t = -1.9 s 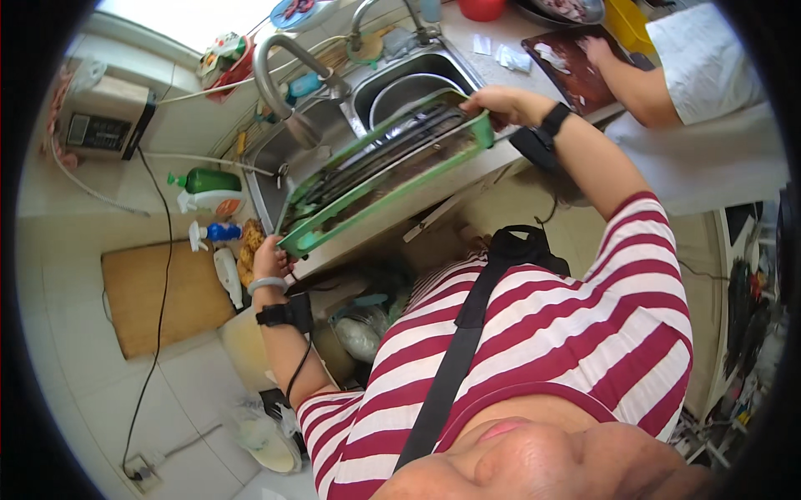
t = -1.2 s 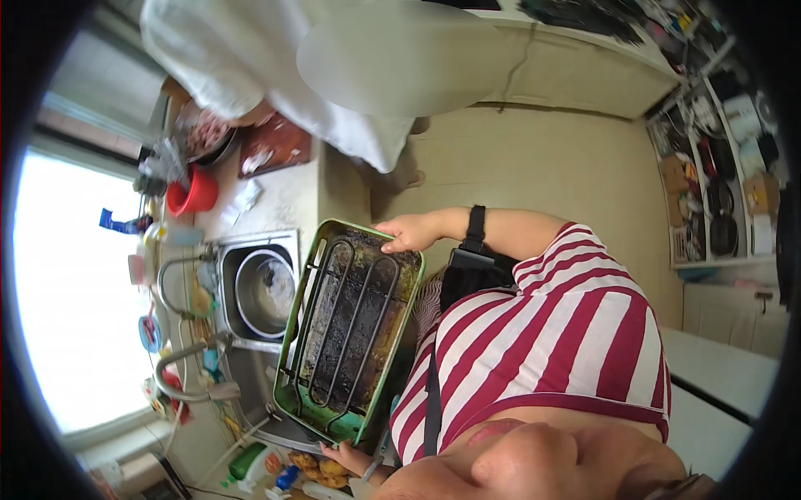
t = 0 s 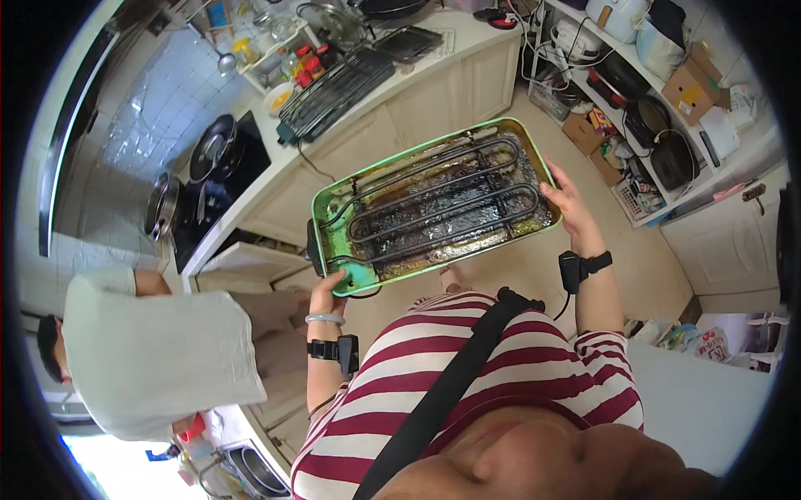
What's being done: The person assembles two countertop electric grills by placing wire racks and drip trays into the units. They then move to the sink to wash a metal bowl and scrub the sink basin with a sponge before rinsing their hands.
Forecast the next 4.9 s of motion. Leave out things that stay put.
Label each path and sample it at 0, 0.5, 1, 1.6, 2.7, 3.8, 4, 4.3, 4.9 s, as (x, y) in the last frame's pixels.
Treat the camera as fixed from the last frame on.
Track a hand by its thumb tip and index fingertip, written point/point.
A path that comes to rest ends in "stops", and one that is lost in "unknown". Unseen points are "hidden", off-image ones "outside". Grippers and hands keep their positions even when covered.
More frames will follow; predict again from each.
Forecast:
light green electric grill: (433, 206) (482, 92) (504, 76) (512, 64) (578, 73) (551, 63) (553, 59) (565, 54) (587, 52)
dark teal electric grill: (335, 95) (335, 95) (335, 95) (335, 95) (337, 96) (308, 88) (315, 69) stops
left hand: (338, 271)/(342, 267) (391, 133)/(390, 128) (447, 115)/(448, 113) (459, 81)/(461, 88) (316, 151)/(334, 147) (267, 176)/(294, 176) (307, 162)/(328, 167) (371, 99)/(377, 106) (381, 98)/(385, 97)
right hand: (540, 184)/(538, 159) (603, 97)/(577, 89) (568, 80)/(552, 82) (579, 80)/(568, 79) (638, 111)/(633, 113) (622, 96)/(617, 94) (622, 92)/(617, 90) (629, 82)/(622, 81) (644, 71)/(638, 75)

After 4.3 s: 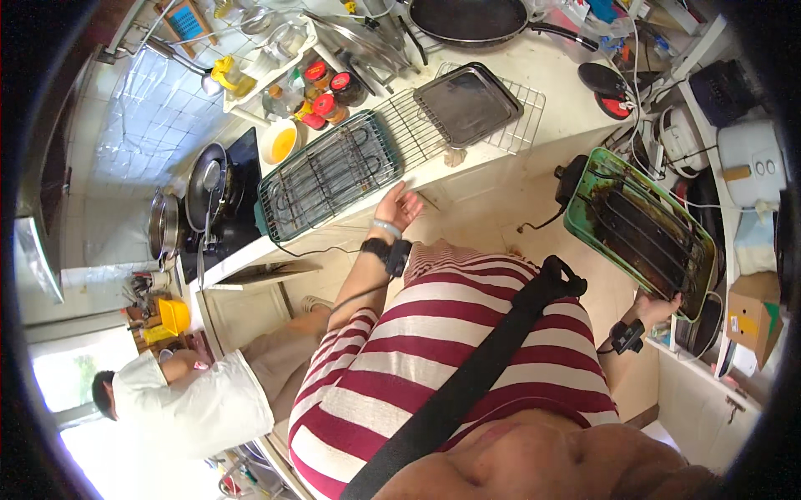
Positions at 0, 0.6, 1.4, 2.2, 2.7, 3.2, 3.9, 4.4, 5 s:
light green electric grill: (640, 230) (667, 230) (649, 208) (651, 211) (642, 199) (636, 177) (545, 124) (503, 113) (503, 113)
shiny metal drip tray: (467, 104) (467, 104) (467, 104) (467, 104) (460, 101) (437, 93) (390, 158) (329, 191) (286, 213)
wire grill rack: (511, 115) (511, 115) (511, 115) (480, 122) (472, 130) (483, 134) (433, 195) (392, 208) (340, 221)
wire grill rack: (393, 137) (386, 151) (363, 154) stops
left hand: (401, 185)/(407, 188) (414, 178)/(418, 178) (428, 155)/(430, 158) (409, 136)/(429, 140) (428, 135)/(431, 143) (408, 144)/(414, 150) (368, 218)/(370, 227) (328, 254)/(335, 260) (302, 269)/(308, 274)
right hand: (679, 293)/(677, 275) (705, 278)/(699, 265) (688, 268)/(683, 251) (688, 274)/(683, 258) (685, 258)/(681, 242) (681, 234)/(672, 217) (601, 146)/(588, 142) (575, 129)/(560, 142) (468, 161)/(466, 187)

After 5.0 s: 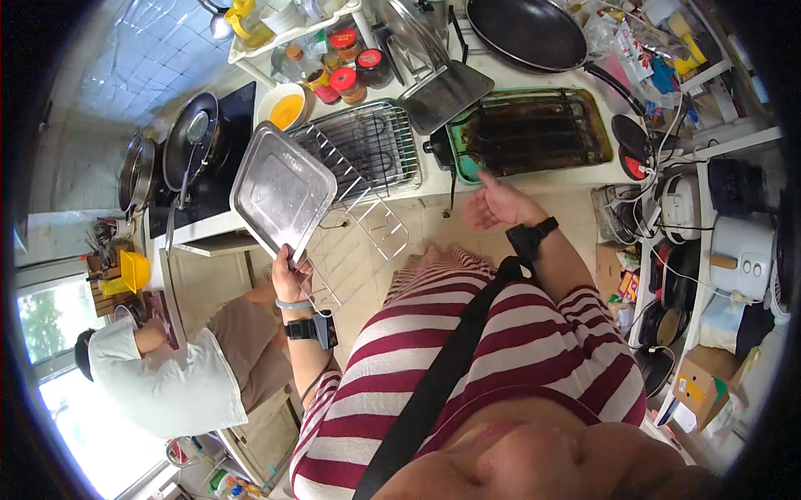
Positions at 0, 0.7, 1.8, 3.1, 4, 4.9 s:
shiny metal drip tray: (283, 191) (287, 194) (372, 231) (358, 237) (374, 227) (396, 221)
darker metal drip tray: (446, 96) (542, 125) (559, 148) (568, 130) (578, 124) (578, 124)
wire grill rack: (344, 212) (340, 227) (425, 263) (419, 270) (434, 264) (453, 270)
left hand: (282, 248)/(288, 255) (277, 250)/(283, 253) (347, 285)/(355, 291) (341, 296)/(345, 299) (352, 288)/(354, 287) (374, 279)/(375, 278)
right hand: (480, 169)/(470, 194) (579, 154)/(572, 155) (566, 174)/(559, 177) (522, 178)/(526, 152) (552, 161)/(553, 162) (564, 166)/(564, 170)

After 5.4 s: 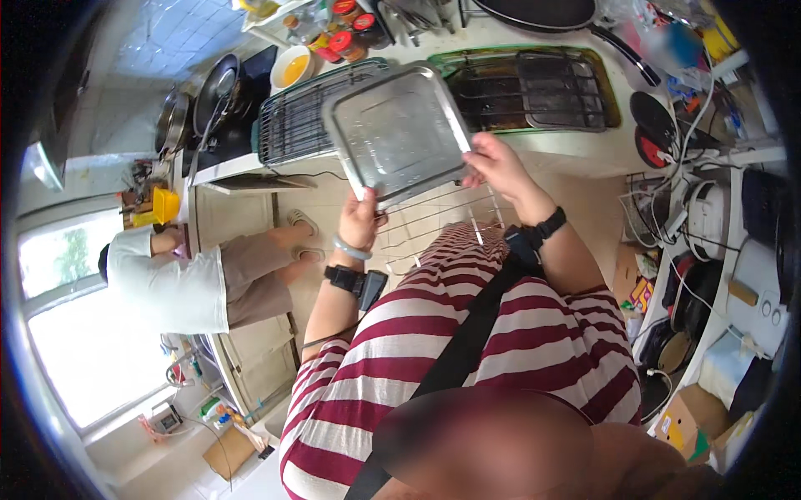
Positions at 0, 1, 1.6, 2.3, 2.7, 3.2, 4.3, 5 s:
shiny metal drip tray: (399, 135) (593, 188) (533, 170) (500, 96) (497, 95) (492, 85) stops
wire grill rack: (436, 210) (325, 118) (329, 114) (328, 110) (327, 114) (325, 107) stops
left hand: (369, 188)/(374, 187) (302, 151)/(311, 146) (314, 154)/(322, 155) (320, 154)/(314, 146) (315, 150)/(320, 151) (417, 182)/(418, 171) (475, 170)/(478, 135) (474, 189)/(489, 152)
right hand: (465, 157)/(463, 150) (626, 238)/(629, 228) (574, 201)/(572, 192) (534, 139)/(536, 128) (525, 140)/(529, 127) (542, 147)/(549, 135) (548, 140)/(554, 134) (598, 136)/(603, 129)

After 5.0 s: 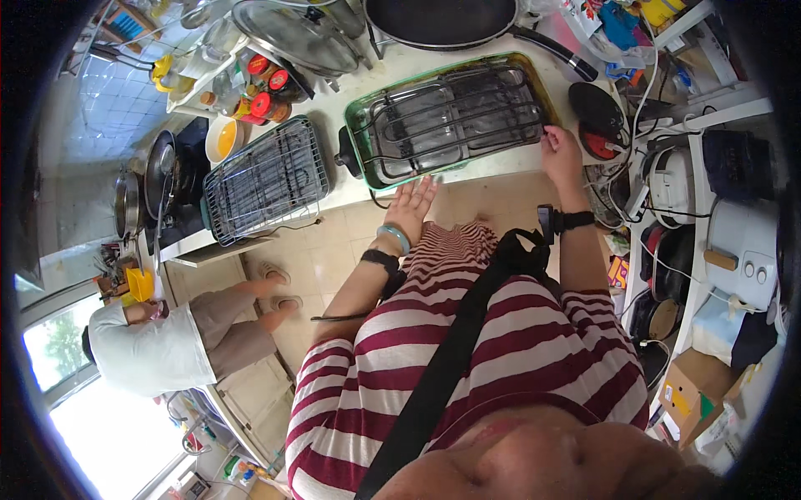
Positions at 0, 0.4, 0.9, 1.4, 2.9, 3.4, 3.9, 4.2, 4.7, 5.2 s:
shiny metal drip tray: (419, 127) (419, 127) (417, 127) (417, 142) (431, 143) (431, 146) (419, 149) (413, 148) (408, 142) (408, 142)
darker metal drip tray: (499, 106) (499, 106) (489, 110) (493, 116) (499, 105) (499, 105) (499, 105) (499, 105) (494, 119) (486, 122)
left hand: (429, 222)/(436, 184) (427, 207)/(427, 197) (466, 167)/(452, 151) (485, 165)/(459, 146) (459, 189)/(462, 192) (406, 208)/(404, 214) (401, 207)/(401, 211) (424, 216)/(421, 206) (432, 226)/(419, 194) (447, 211)/(449, 204)
right hand: (544, 140)/(548, 131) (530, 123)/(528, 113) (509, 114)/(513, 119) (511, 112)/(520, 113) (473, 158)/(462, 136) (482, 138)/(479, 126) (473, 156)/(466, 134) (463, 156)/(458, 140) (522, 112)/(525, 107) (524, 123)/(523, 125)

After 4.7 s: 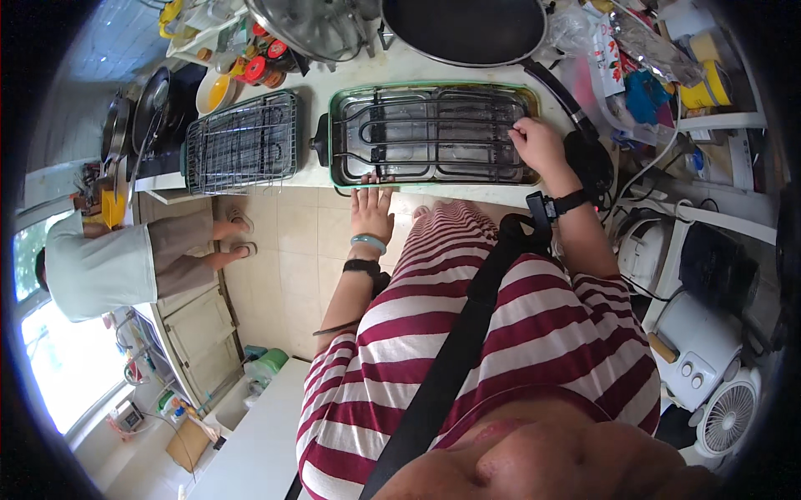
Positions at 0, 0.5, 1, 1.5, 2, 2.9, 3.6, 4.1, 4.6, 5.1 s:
darker metal drip tray: (478, 132) (472, 131) (474, 132) (473, 132) (468, 133) (468, 128) (490, 137) (481, 173) (480, 156) (485, 145)
left hand: (393, 215)/(388, 182) (407, 207)/(411, 200) (420, 216)/(428, 190) (429, 212)/(437, 190) (419, 212)/(415, 186) (426, 213)/(420, 185) (416, 200)/(418, 177) (409, 194)/(426, 182) (407, 201)/(422, 181) (417, 203)/(435, 180)
right hand: (509, 132)/(514, 128) (510, 141)/(509, 143) (509, 131)/(517, 130) (518, 138)/(521, 129) (513, 146)/(512, 143) (473, 204)/(458, 182) (488, 196)/(485, 184) (482, 222)/(478, 210) (502, 202)/(499, 182) (488, 216)/(479, 196)

